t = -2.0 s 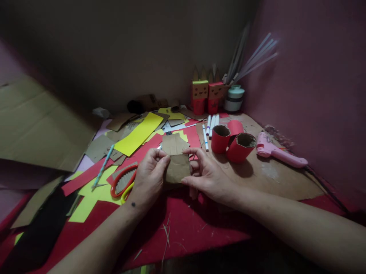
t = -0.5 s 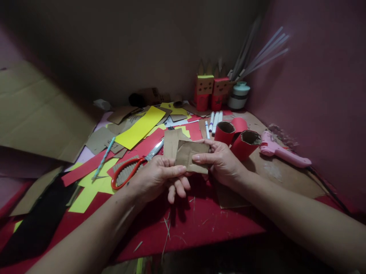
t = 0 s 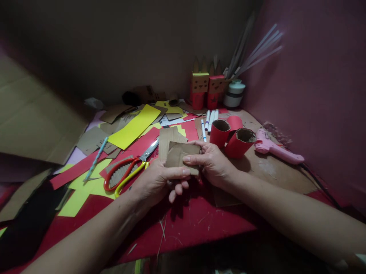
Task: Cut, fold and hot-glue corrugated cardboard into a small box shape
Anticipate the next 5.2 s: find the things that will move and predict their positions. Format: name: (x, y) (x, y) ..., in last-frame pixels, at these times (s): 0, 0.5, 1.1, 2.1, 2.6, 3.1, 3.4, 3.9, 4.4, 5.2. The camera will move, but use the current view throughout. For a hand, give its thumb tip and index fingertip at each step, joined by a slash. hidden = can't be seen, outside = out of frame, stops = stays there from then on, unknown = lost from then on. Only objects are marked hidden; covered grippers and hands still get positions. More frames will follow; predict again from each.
small brown cardboard square: (182, 157) (185, 153) (182, 154) (178, 162) (185, 164) (178, 157) (182, 155) (181, 155) (189, 166) (193, 166)
left hand: (192, 170)/(192, 172) (194, 169)/(194, 176) (199, 171)/(195, 186) (177, 153)/(176, 158) (187, 164)/(186, 171) unknown
right hand: (182, 159)/(182, 148) (185, 154)/(187, 144) (184, 157)/(186, 145) (181, 163)/(182, 166) (185, 151)/(182, 158) (178, 167)/(182, 173) (181, 165)/(184, 169) (182, 165)/(188, 171) (185, 161)/(184, 159) (186, 161)/(187, 157)

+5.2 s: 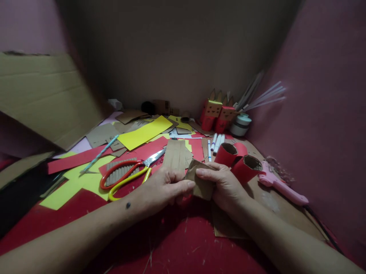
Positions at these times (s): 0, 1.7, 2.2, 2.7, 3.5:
small brown cardboard square: (200, 180) (206, 168) (207, 168) (208, 169) (207, 172)
scissors with red and yellow handles: (137, 168) (166, 202) hidden hidden (176, 199)
left hand: (195, 186)/(185, 200) (173, 205)/(179, 182) unknown
right hand: (195, 173)/(195, 170) (207, 160)/(208, 154) (207, 159)/(207, 154) (206, 159)/(208, 155) (205, 161)/(208, 158)

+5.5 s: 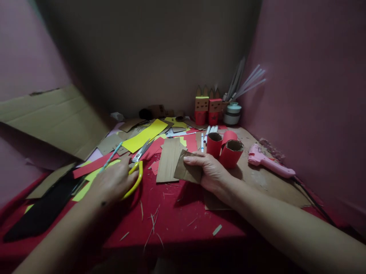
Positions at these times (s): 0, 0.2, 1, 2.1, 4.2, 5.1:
small brown cardboard square: (188, 167) (186, 175) (178, 160) (190, 157) (195, 154) (195, 154)
scissors with red and yellow handles: (133, 164) (132, 167) (127, 167) (127, 167) hidden (165, 184)
left hand: (141, 170)/(136, 168) (143, 163)/(139, 163) (168, 156)/(164, 167) (183, 155)/(181, 162) unknown
right hand: (182, 161)/(185, 155) (176, 171)/(177, 163) (177, 163)/(172, 160) (186, 152)/(186, 148) (192, 147)/(193, 142) (192, 148)/(193, 142)

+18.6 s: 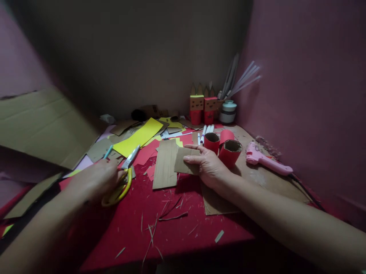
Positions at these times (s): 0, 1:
left hand: (131, 163)/(124, 171) (174, 152)/(172, 150)
right hand: (183, 158)/(186, 145) (189, 146)/(175, 149)

